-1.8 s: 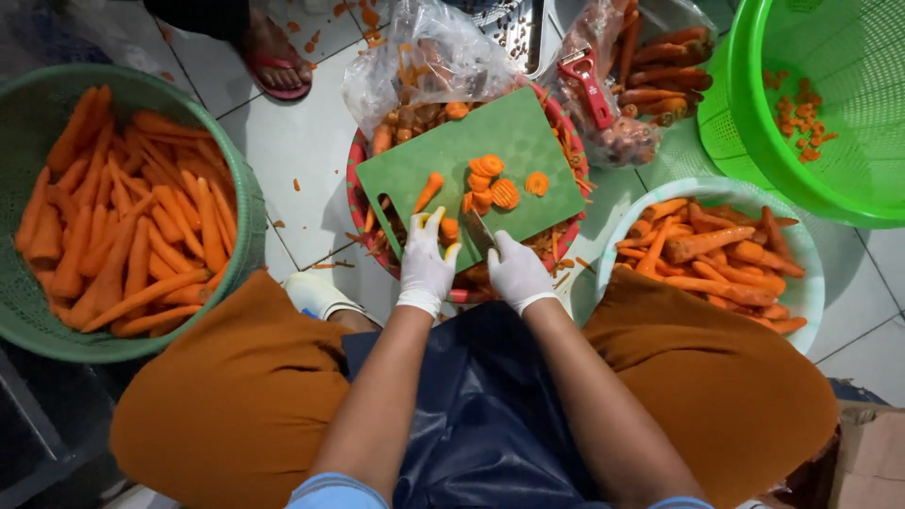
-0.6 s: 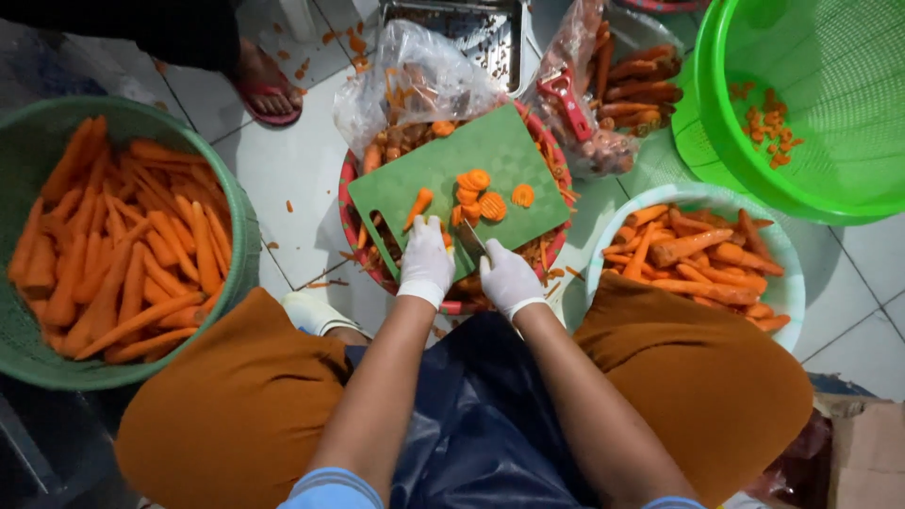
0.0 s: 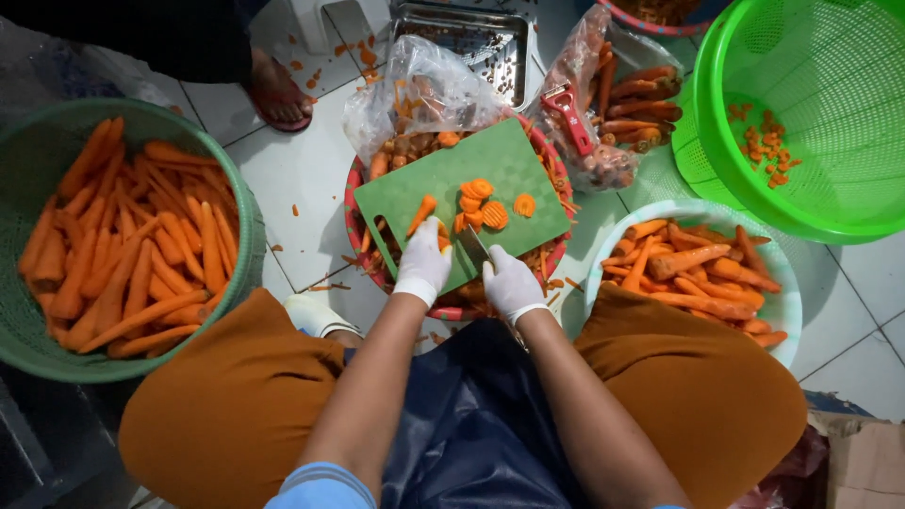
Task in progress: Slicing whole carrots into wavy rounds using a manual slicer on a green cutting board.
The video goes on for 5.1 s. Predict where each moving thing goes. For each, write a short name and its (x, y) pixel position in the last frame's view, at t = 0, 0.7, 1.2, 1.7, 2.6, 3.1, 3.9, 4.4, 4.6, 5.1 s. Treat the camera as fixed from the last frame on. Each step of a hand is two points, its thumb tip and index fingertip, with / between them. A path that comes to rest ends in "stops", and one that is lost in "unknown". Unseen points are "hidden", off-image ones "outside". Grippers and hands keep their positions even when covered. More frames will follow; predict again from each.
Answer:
wavy-blade crinkle slicer: (472, 245) (476, 246) (483, 251) (491, 255) (474, 246) (461, 245) (455, 244) (459, 238) (490, 237) (500, 248)
handful of chopped carrot bits: (443, 238) (435, 254) (596, 185) hidden hidden hidden hidden hidden hidden hidden
left hand: (449, 248)/(441, 235) (441, 269)/(428, 235) (610, 203)/(606, 174) (543, 170)/(532, 152) (453, 253)/(450, 233) (450, 249)/(441, 245) (450, 256)/(443, 249) (450, 250)/(446, 243) (456, 247)/(448, 229) (471, 248)/(459, 216)
right hand: (486, 266)/(490, 263) (489, 265)/(490, 263) (490, 269)/(493, 270) (501, 277)/(505, 272) (486, 267)/(490, 263) (474, 266)/(473, 255) (468, 264)/(471, 259) (471, 257)/(473, 248) (494, 259)/(499, 251) (508, 270)/(513, 266)

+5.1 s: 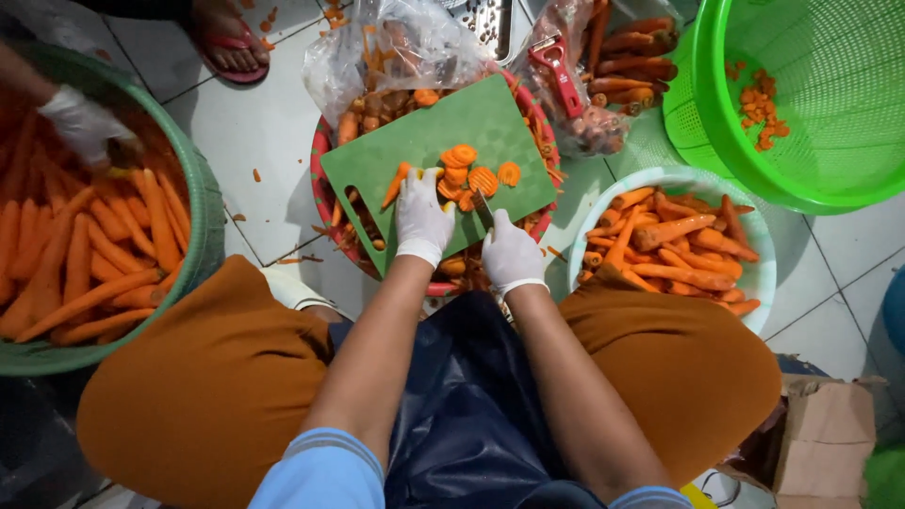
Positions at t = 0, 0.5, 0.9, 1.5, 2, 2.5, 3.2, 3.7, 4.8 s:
wavy-blade crinkle slicer: (484, 209) (475, 202) (476, 202) (462, 202) (466, 201) (449, 196) (456, 193) (447, 195) (525, 187)
short carrot chunk: (447, 205) (445, 201) (444, 198) (441, 193) (442, 202) (438, 201) (430, 196) (431, 196) hidden
bunch of wavy carrot rounds: (464, 174) (464, 174) (464, 174) (464, 174) (464, 174) (464, 174) (464, 174) (464, 174) (493, 161)
left hand: (453, 209)/(440, 175) (460, 208)/(442, 177) (460, 210)/(442, 179) (446, 199)/(437, 188) (442, 199)/(433, 192) (440, 203)/(433, 198) (436, 203)/(430, 200) (438, 202)/(433, 201) (497, 197)/(485, 155)
right hand: (492, 232)/(497, 228) (484, 226)/(486, 220) (485, 224)/(487, 217) (470, 221)/(473, 218) (475, 222)/(479, 216) (466, 223)/(465, 208) (468, 214)/(470, 205) (463, 217)/(465, 207) (527, 210)/(533, 207)

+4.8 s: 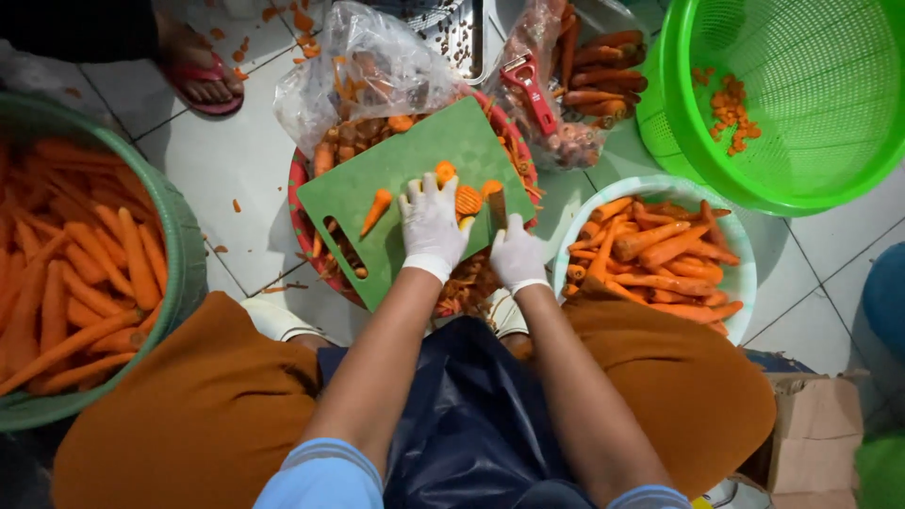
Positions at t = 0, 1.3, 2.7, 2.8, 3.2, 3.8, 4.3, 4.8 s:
wavy-blade crinkle slicer: (498, 211) (469, 197) (471, 198) (478, 195) (469, 202) (463, 210) (494, 190) (494, 189)
left hand: (470, 224)/(454, 184) (462, 214)/(452, 205) (463, 213)/(452, 206) (462, 212)/(452, 205) (461, 215)/(452, 207) (455, 215)/(450, 211) (458, 204)/(450, 201) (486, 201)/(478, 187)
right hand: (502, 233)/(508, 229) (478, 217)/(479, 213) (481, 219)/(486, 214) (485, 220)/(491, 211) (478, 225)/(484, 217) (477, 231)/(478, 223) (494, 212)/(501, 207) (500, 209)/(505, 206)

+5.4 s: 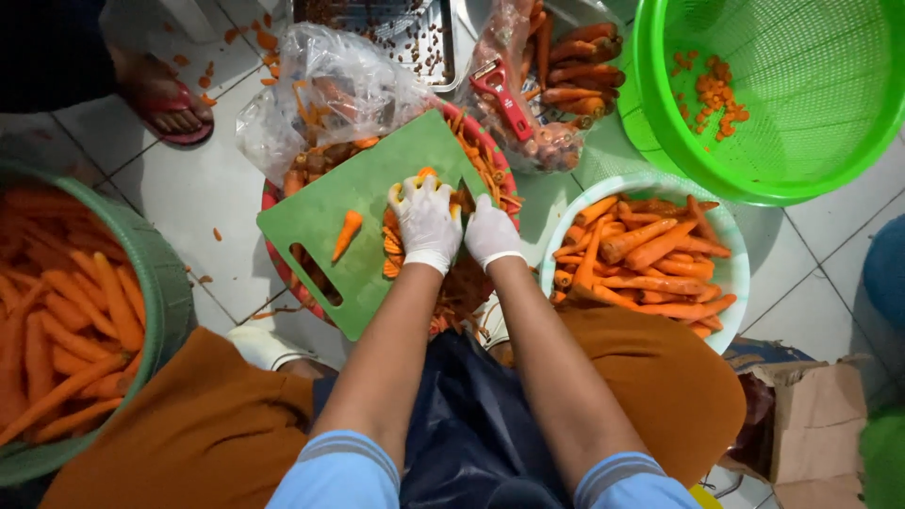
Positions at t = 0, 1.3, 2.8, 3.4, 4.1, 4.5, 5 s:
wavy-blade crinkle slicer: (467, 195) (465, 203) (519, 191) (521, 184) (426, 207) (463, 174) (449, 162)
bunch of wavy carrot rounds: (443, 191) (442, 197) (422, 213) (416, 205) (398, 209) (431, 195) (417, 195)
left hand: (458, 208)/(449, 201) (454, 213)/(446, 212) (403, 235)/(389, 212) (401, 215)/(384, 193) (386, 206)/(378, 185) (441, 209)/(426, 182) (418, 218)/(398, 182)
right hand: (475, 213)/(480, 210) (470, 223)/(477, 218) (530, 221)/(530, 209) (511, 221)/(520, 211) (432, 236)/(433, 221) (465, 199)/(474, 189) (449, 187)/(449, 178)

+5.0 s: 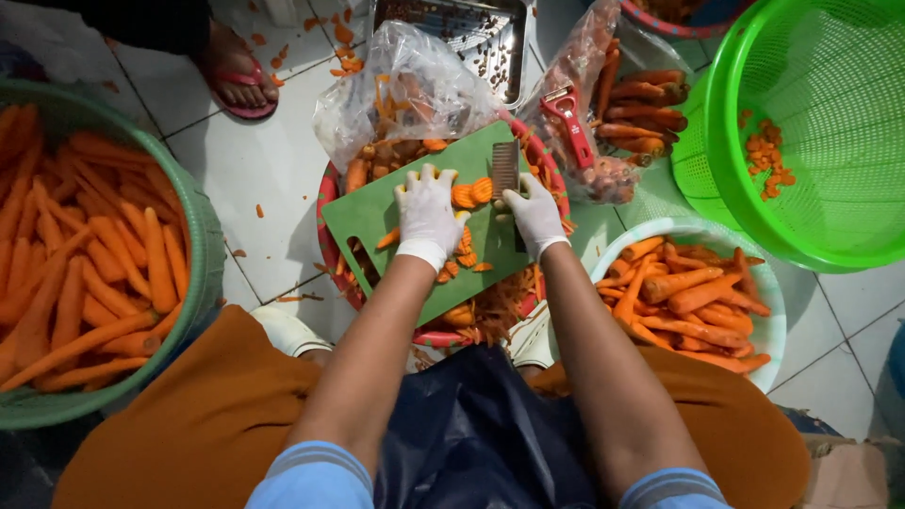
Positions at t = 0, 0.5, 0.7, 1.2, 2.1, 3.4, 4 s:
wavy-blade crinkle slicer: (505, 170) (497, 180) (497, 177) (482, 172) (481, 171) (467, 176) (474, 182)
left hand: (466, 218)/(454, 180) (471, 221)/(459, 181) (468, 214)/(459, 184) (458, 211)/(454, 184) (469, 209)/(460, 180) (463, 203)/(459, 186) (463, 197)/(447, 191)
right hand: (501, 193)/(501, 185) (474, 205)/(491, 194) (483, 204)/(500, 193) (474, 201)/(485, 185) (489, 191)/(492, 174) (478, 201)/(483, 178) (481, 204)/(487, 183)

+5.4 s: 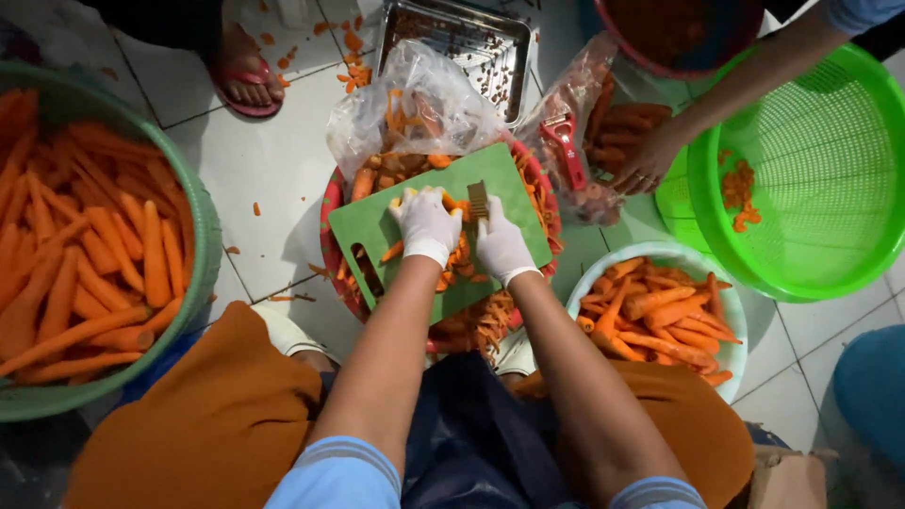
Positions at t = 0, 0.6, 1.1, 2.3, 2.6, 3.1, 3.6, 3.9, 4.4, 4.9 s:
wavy-blade crinkle slicer: (478, 201) (464, 198) (460, 203) (459, 215) (458, 203) (467, 227) (476, 216) (469, 190) (463, 197) (467, 189)
bunch of wavy carrot rounds: (457, 208) (448, 206) (449, 206) (446, 229) (446, 223) (457, 214) (453, 215) (450, 209) stops
left hand: (458, 209)/(448, 207) (455, 211)/(448, 211) (455, 212)/(447, 210) (438, 228)/(429, 205) (437, 228)/(429, 204) (439, 211)/(434, 201) (439, 207)/(435, 195) (446, 223)/(434, 195) (445, 222)/(434, 199) (435, 222)/(426, 199)
right hand: (483, 220)/(480, 199) (476, 219)/(476, 199) (460, 218)/(462, 203) (468, 233)/(469, 225) (470, 221)/(470, 210) (491, 248)/(485, 242) (486, 237)/(484, 228) (478, 207)/(485, 207) (479, 217)/(480, 213) (480, 206)/(484, 202)

